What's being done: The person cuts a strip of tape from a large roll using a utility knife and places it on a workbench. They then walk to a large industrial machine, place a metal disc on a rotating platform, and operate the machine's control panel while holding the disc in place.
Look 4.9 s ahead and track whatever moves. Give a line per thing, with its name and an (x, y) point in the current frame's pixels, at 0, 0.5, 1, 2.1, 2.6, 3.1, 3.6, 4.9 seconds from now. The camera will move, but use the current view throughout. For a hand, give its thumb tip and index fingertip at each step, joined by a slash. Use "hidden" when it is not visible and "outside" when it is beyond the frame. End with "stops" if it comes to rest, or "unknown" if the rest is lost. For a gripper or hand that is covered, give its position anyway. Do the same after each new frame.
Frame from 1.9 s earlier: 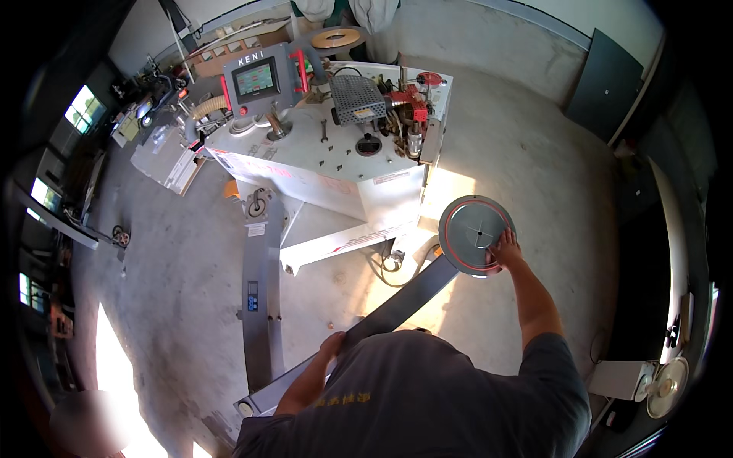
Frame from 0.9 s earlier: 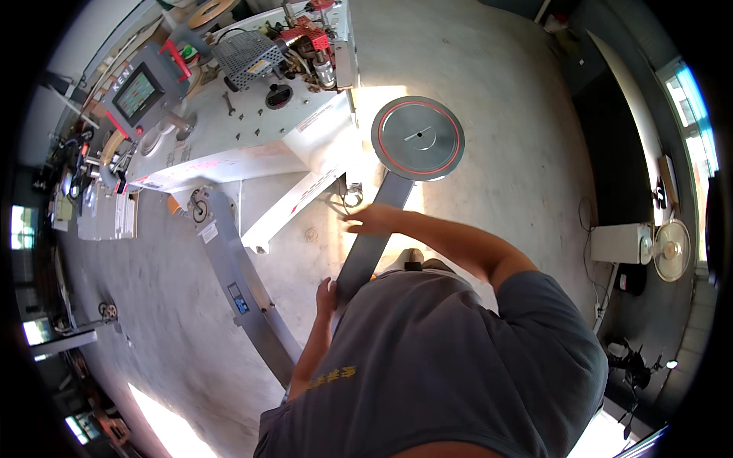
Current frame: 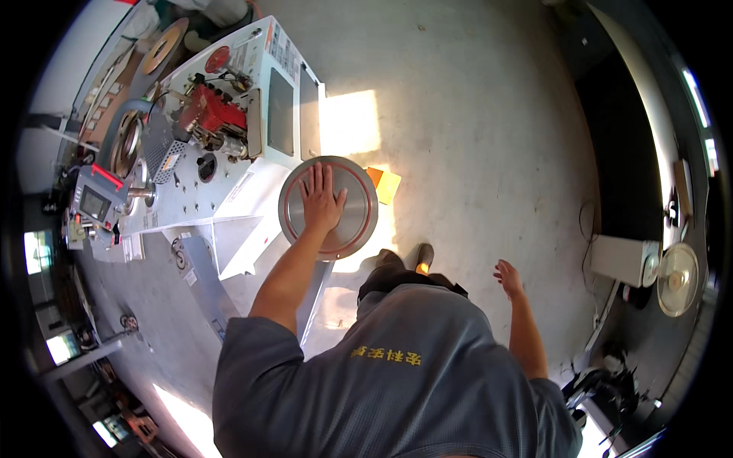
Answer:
round metal disc with red ring on a swing arm: (329, 207) (313, 185) (316, 196) (285, 146) (285, 146) (285, 146) hidden hidden
dark utility knife blade: hidden hidden hidden hidden (152, 95) (152, 95) hidden (152, 33)
left hand: (344, 190)/(327, 166) (352, 207)/(336, 181) (310, 230)/(302, 254) (280, 17)/(286, 20) (206, 44)/(209, 48) (159, 101)/(160, 109) (151, 113)/(146, 126) (160, 35)/(160, 37)
right hand: (499, 262)/(497, 259) (502, 209)/(502, 205) (486, 90)/(487, 96) outside outside outside/(225, 3) (201, 11)/(204, 14) (160, 30)/(163, 36)

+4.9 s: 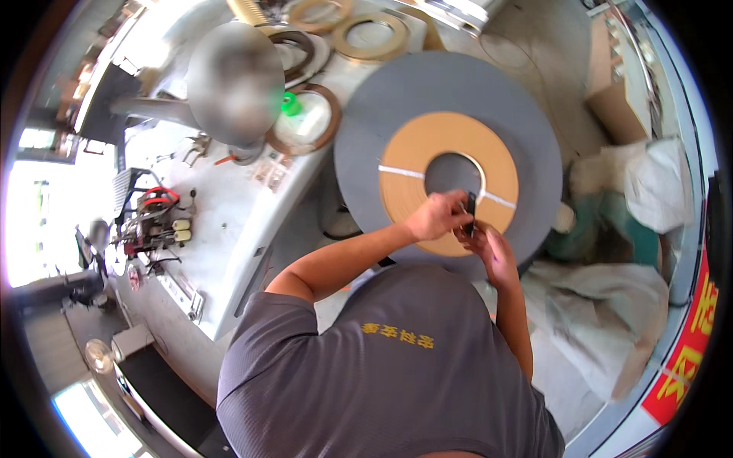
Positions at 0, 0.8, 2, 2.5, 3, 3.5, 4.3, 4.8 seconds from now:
dark utility knife blade: (470, 213) (507, 219) (485, 212) (496, 255) (515, 257) (509, 258) (487, 193) (498, 206)
large tan roll of edge banding tape: (450, 181) (444, 179) (432, 168) (432, 169) (465, 152) (458, 153) (456, 153) (464, 154)
white binding strap: (499, 199) (491, 194) (467, 202) (466, 203) (511, 166) (500, 176) (504, 163) (502, 127)
white binding strap: (401, 172) (388, 166) (382, 134) (381, 134) (409, 126) (407, 126) (407, 141) (448, 194)
left hand: (468, 217)/(462, 213) (443, 253)/(461, 219) (413, 239)/(435, 199) (414, 239)/(435, 200) (469, 216)/(485, 177) (461, 220)/(476, 195) (405, 161)/(396, 135) (413, 189)/(423, 166)
right hand: (488, 228)/(469, 219) (513, 223)/(507, 223) (488, 211)/(489, 210) (500, 253)/(501, 258) (513, 261)/(509, 265) (507, 265)/(502, 266) (488, 203)/(483, 202) (498, 214)/(494, 216)

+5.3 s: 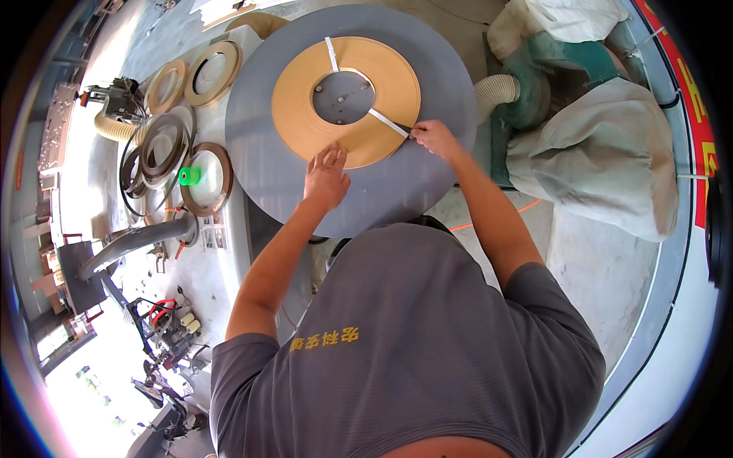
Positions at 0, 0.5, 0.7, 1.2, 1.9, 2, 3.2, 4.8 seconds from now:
dark utility knife blade: (411, 132) (471, 179) (483, 208) (478, 263) (494, 193) (483, 189) (255, 327) hidden
white binding strap: (331, 54) (328, 55) (328, 55) (326, 52) (157, 113) (168, 128) (458, 351) hidden
white binding strap: (389, 123) (395, 126) (388, 103) (343, 65) (139, 142) (144, 158) hidden hidden
left hand: (345, 175)/(342, 150) (383, 124)/(389, 113) (375, 104)/(375, 103) (334, 53)/(322, 55) (144, 129)/(154, 128) (159, 147)/(168, 146) (462, 355)/(465, 354) (438, 428)/(439, 425)
right hand: (412, 133)/(411, 139) (480, 183)/(479, 191) (487, 212)/(484, 218) (481, 269)/(477, 271) (494, 206)/(489, 203) (488, 197)/(483, 194) (263, 327)/(266, 329) (334, 429)/(334, 426)

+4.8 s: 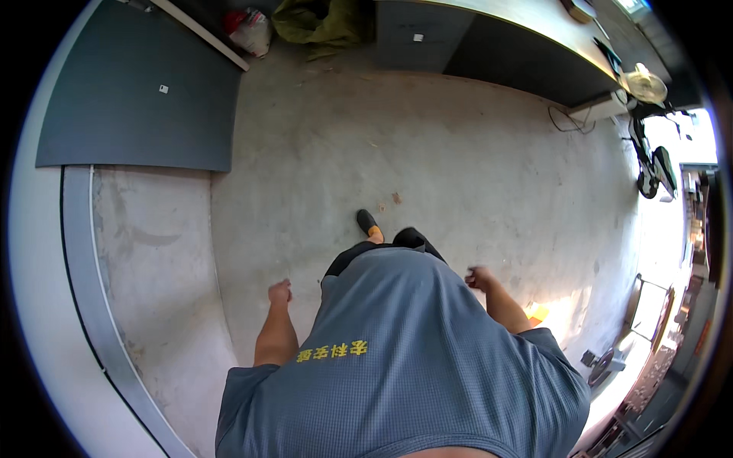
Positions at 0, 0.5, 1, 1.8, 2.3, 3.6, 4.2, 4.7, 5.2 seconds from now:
white binding strap: hidden (264, 156) (267, 26) hidden hidden hidden hidden hidden hidden
white binding strap: hidden (282, 157) (282, 26) hidden hidden hidden hidden hidden hidden
left hand: (287, 275)/(288, 282) (268, 168)/(266, 175) (271, 31)/(271, 36) (285, 69)/(280, 73) (285, 35)/(287, 35) (365, 11)/outside stops
right hand: (465, 267)/(463, 270) (428, 153)/(425, 155) (416, 62)/(415, 66) (368, 137)/(368, 144) (376, 136)/(374, 139) (383, 150)/(384, 152) (363, 149)/(364, 151) (357, 167)/(357, 168) (349, 165)/(346, 166)

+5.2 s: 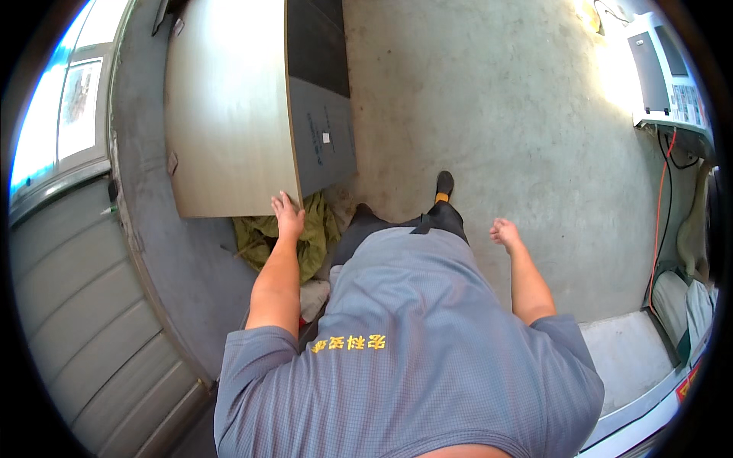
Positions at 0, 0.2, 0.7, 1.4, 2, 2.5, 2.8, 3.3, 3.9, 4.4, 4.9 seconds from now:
left hand: (302, 213)/(281, 192) (300, 217)/(279, 199) (306, 217)/(284, 199) (397, 39)/(395, 39) outside outside outside (667, 90)/(670, 96) (693, 161)/(692, 163) (693, 163)/(692, 163) (700, 152)/(698, 149)
right hand: (494, 221)/(491, 222) (492, 226)/(489, 232) (511, 204)/(509, 203) (546, 125)/(542, 126) (584, 61)/(580, 62) (573, 61)/(571, 65) (572, 87)/(566, 86) (636, 161)/(629, 162) (624, 205)/(621, 200) (686, 247)/(684, 247) unknown

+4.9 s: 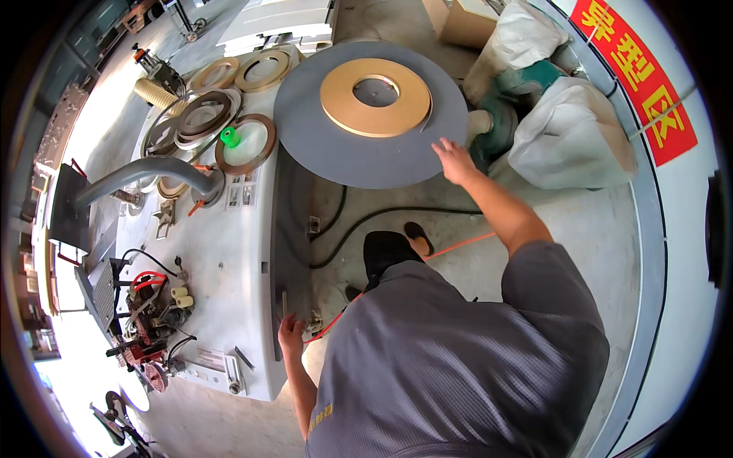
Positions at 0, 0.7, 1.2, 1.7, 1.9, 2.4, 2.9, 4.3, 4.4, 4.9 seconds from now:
large tan roll of edge banding tape: (376, 96) (375, 96) (367, 76) (356, 32) (374, 51) (371, 91) (372, 97) (368, 94) (367, 95) (352, 109)
large gray round turntable: (371, 112) (371, 112) (371, 112) (371, 112) (371, 112) (371, 112) (371, 112) (365, 111) (365, 111) (354, 117)
left hand: (300, 323)/(296, 314) (334, 201)/(327, 197) (316, 109)/(327, 108) (334, 93)/(338, 103) (337, 105)/(355, 114) (354, 136)/(361, 141) (360, 146)/(366, 153) (349, 184)/(350, 195) (341, 192)/(342, 200) (293, 228)/(293, 225)
right hand: (448, 166)/(436, 146) (428, 129)/(391, 117) (404, 111)/(371, 97) (380, 13)/(366, 20) (422, 59)/(405, 58) (415, 128)/(404, 130) (419, 134)/(408, 140) (372, 187)/(355, 182) (356, 193)/(342, 193) (310, 211)/(293, 211)

